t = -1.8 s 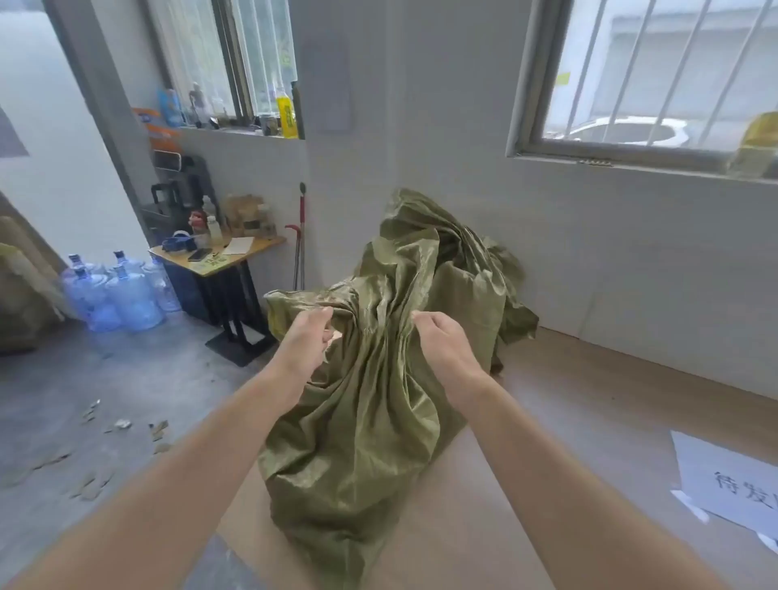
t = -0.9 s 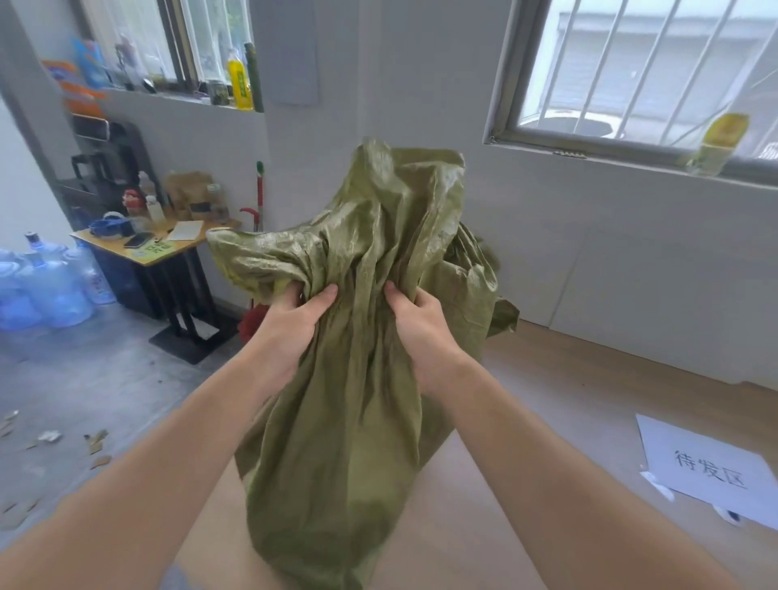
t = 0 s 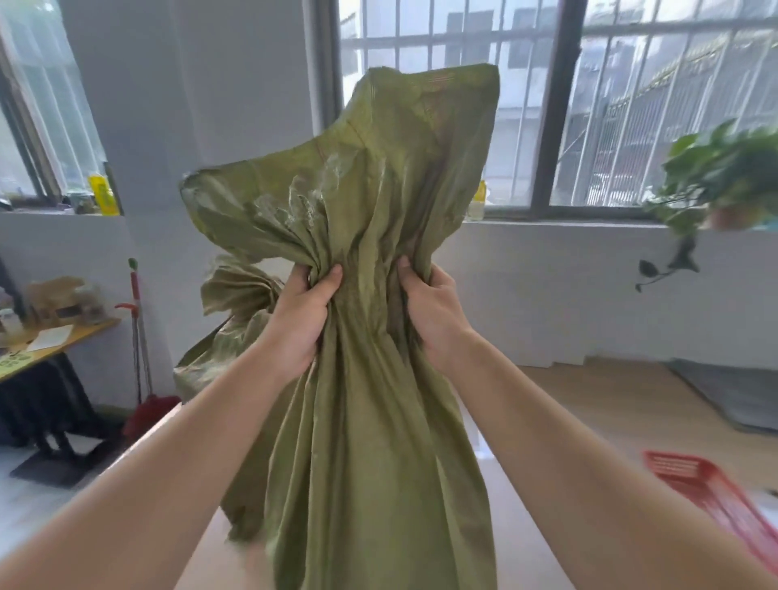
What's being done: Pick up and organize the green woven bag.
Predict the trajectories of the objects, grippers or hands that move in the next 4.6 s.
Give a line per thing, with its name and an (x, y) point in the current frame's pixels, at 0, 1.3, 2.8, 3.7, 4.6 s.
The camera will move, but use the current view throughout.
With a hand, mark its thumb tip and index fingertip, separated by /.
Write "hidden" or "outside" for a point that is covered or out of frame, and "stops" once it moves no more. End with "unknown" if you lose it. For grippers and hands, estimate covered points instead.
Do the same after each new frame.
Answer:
green woven bag: (371, 359) (571, 352) (554, 362) (570, 367) (579, 368)
left hand: (342, 266)/(339, 254) (464, 276)/(474, 265) (429, 267)/(437, 269) (475, 260)/(473, 272) (537, 269)/(523, 275)
right hand: (401, 259)/(390, 261) (707, 267)/(712, 265) (715, 253)/(685, 268) (671, 251)/(649, 262) (643, 279)/(641, 269)

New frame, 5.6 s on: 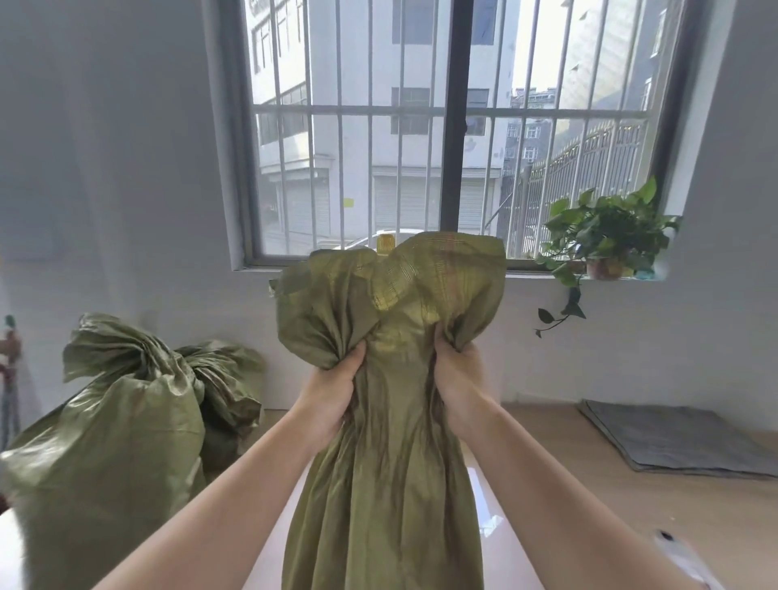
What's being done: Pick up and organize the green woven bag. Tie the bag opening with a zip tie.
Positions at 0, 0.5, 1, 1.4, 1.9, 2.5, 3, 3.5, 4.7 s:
green woven bag: (391, 426) (391, 425) (389, 423) (394, 425) (396, 439) (415, 480) (416, 522) (410, 568) (482, 583)
left hand: (366, 336)/(365, 333) (385, 337)/(393, 341) (381, 330)/(383, 336) (395, 316)/(418, 333) (426, 424)/(416, 385) (427, 444)/(428, 446) (423, 460)/(410, 479) (427, 494)/(422, 513) (566, 528)/(570, 551)
right hand: (439, 317)/(427, 326) (401, 343)/(388, 337) (399, 345)/(401, 320) (379, 333)/(383, 319) (389, 339)/(396, 332) (388, 356)/(388, 361) (400, 355)/(386, 373) (417, 386)/(423, 417) (641, 524)/(630, 532)

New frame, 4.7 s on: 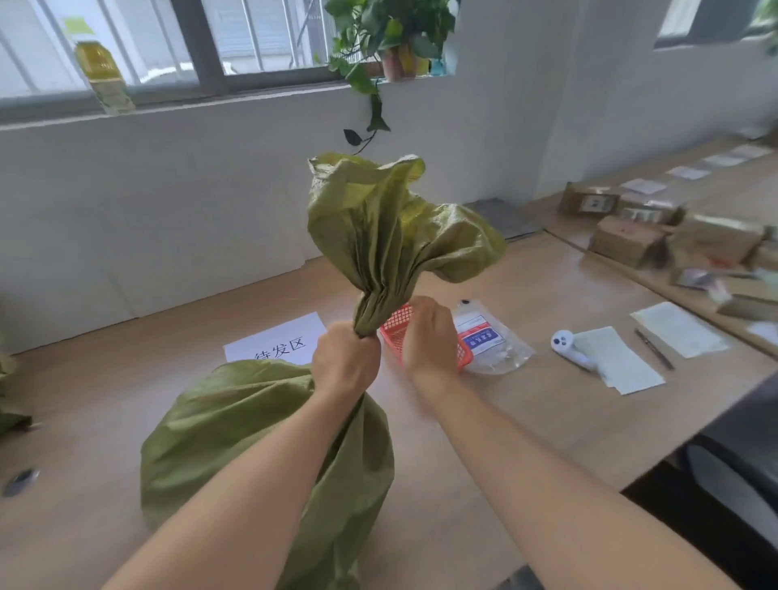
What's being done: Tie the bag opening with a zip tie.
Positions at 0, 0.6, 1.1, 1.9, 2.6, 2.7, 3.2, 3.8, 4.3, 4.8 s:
green woven bag: (286, 420) (386, 365) (400, 360) (402, 362) (403, 360) (404, 361) (399, 356) (376, 357) (216, 411) (194, 421)
white zip tie: hidden hidden hidden hidden hidden (523, 356) (545, 319) (392, 270) (203, 306) (165, 312)
left hand: (359, 336)/(363, 354) (464, 325)/(470, 333) (485, 338)/(478, 342) (477, 344)/(471, 351) (478, 343)/(474, 351) (479, 342)/(475, 351) (471, 324)/(470, 338) (371, 266)/(376, 281) (198, 296)/(201, 317) (173, 305)/(184, 330)
right hand: (418, 306)/(411, 316) (509, 334)/(504, 327) (507, 366)/(501, 360) (497, 372)/(493, 370) (524, 364)/(522, 364) (528, 363)/(528, 363) (559, 326)/(562, 320) (414, 272)/(417, 267) (210, 311)/(210, 313) (174, 315)/(176, 315)

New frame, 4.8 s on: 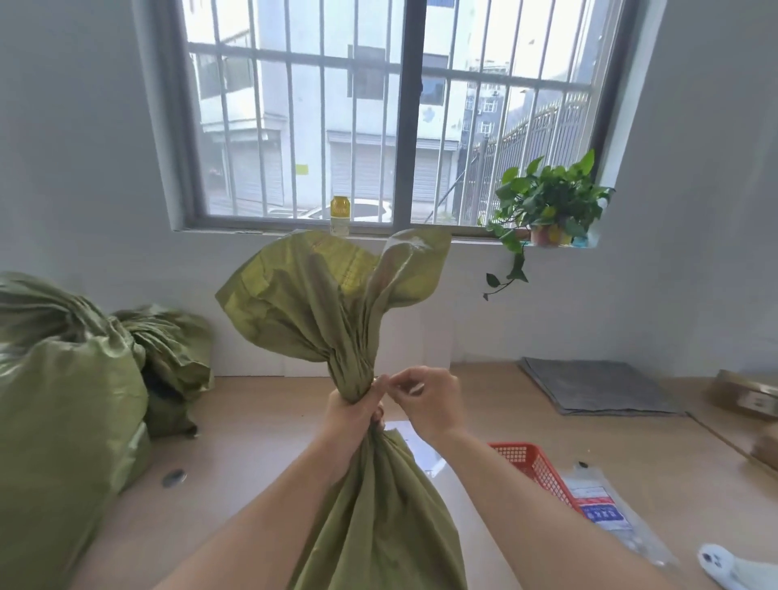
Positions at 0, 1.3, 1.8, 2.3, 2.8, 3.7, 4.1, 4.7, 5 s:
green woven bag: (374, 468) (396, 466) (394, 469) (394, 460) (393, 453) (395, 450) (382, 453) stops
white zip tie: (381, 381) (414, 397) (360, 382) (376, 385) (378, 385) (381, 379) (370, 378) (366, 373) (366, 372)
left hand: (389, 378)/(386, 398) (371, 377)/(390, 374) (378, 392)/(374, 388) (386, 390)/(384, 396) (385, 396)/(388, 397) (378, 386)/(378, 390) (368, 387)/(369, 385) stops
right hand: (384, 385)/(385, 385) (389, 391)/(389, 395) (399, 382)/(402, 388) (403, 379)/(395, 385) (381, 366)/(388, 394) (391, 392)/(391, 385) (378, 387)/(379, 386) (375, 373)/(373, 374) (376, 374)/(372, 375)

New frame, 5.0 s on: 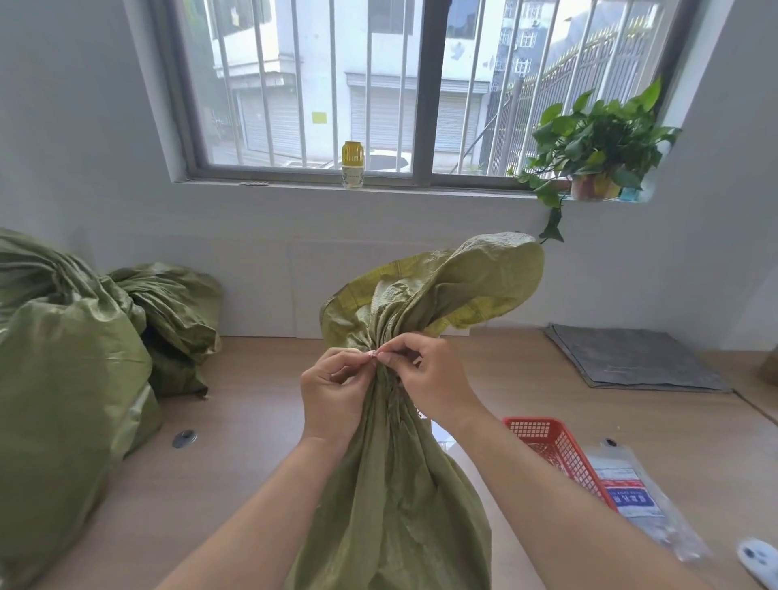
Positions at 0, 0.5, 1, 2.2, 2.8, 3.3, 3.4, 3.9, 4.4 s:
green woven bag: (391, 450) (392, 448) (390, 453) (389, 461) (387, 459) (391, 465) stops
white zip tie: (371, 353) (374, 356) (381, 359) (390, 369) (388, 377) (391, 380) (390, 381) (397, 384) (398, 383)
left hand: (376, 365)/(375, 362) (377, 367)/(380, 367) (379, 363)/(383, 366) (388, 356)/(377, 381) (381, 373)/(378, 402) (383, 379)/(379, 411) (381, 377)/(381, 410) (390, 384)/(392, 398) (390, 385)/(391, 400)
right hand: (383, 355)/(378, 357) (381, 357)/(380, 357) (389, 364)/(386, 362) (408, 365)/(407, 366) (401, 374)/(399, 375) (411, 372)/(409, 379) (413, 375)/(412, 381) stops

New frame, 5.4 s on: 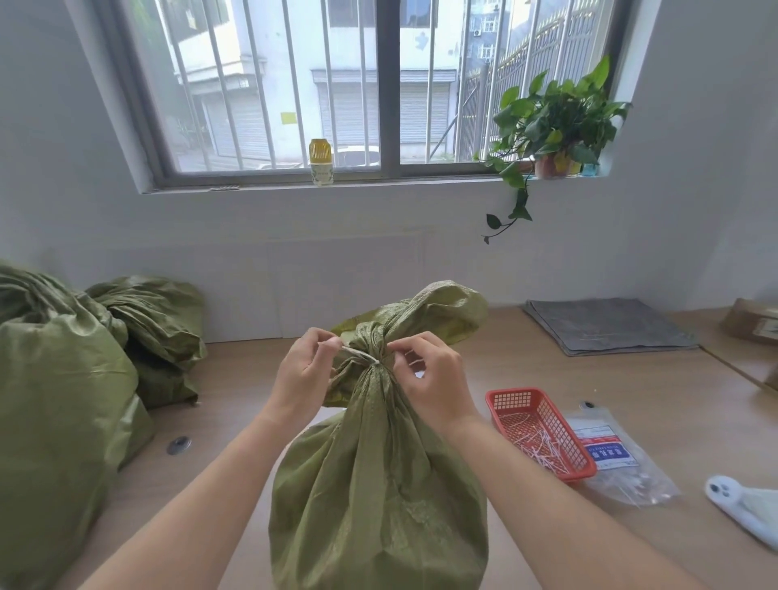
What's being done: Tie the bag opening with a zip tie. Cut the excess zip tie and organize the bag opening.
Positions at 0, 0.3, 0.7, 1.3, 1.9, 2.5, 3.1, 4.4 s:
red-handled scissors: hidden hidden hidden (619, 579) (619, 579) (599, 570) (615, 472) (429, 370)
left hand: (334, 339)/(343, 347) (323, 325)/(335, 321) (378, 340)/(393, 337) (608, 433)/(607, 416) (613, 511)/(625, 502) (573, 545)/(572, 535) (586, 459)/(580, 445) (365, 345)/(364, 344)
right hand: (398, 353)/(388, 349) (412, 349)/(398, 343) (456, 360)/(440, 351) (638, 450)/(618, 442) (653, 551)/(642, 538) (605, 575)/(608, 568) (603, 473)/(614, 469) (416, 365)/(437, 373)

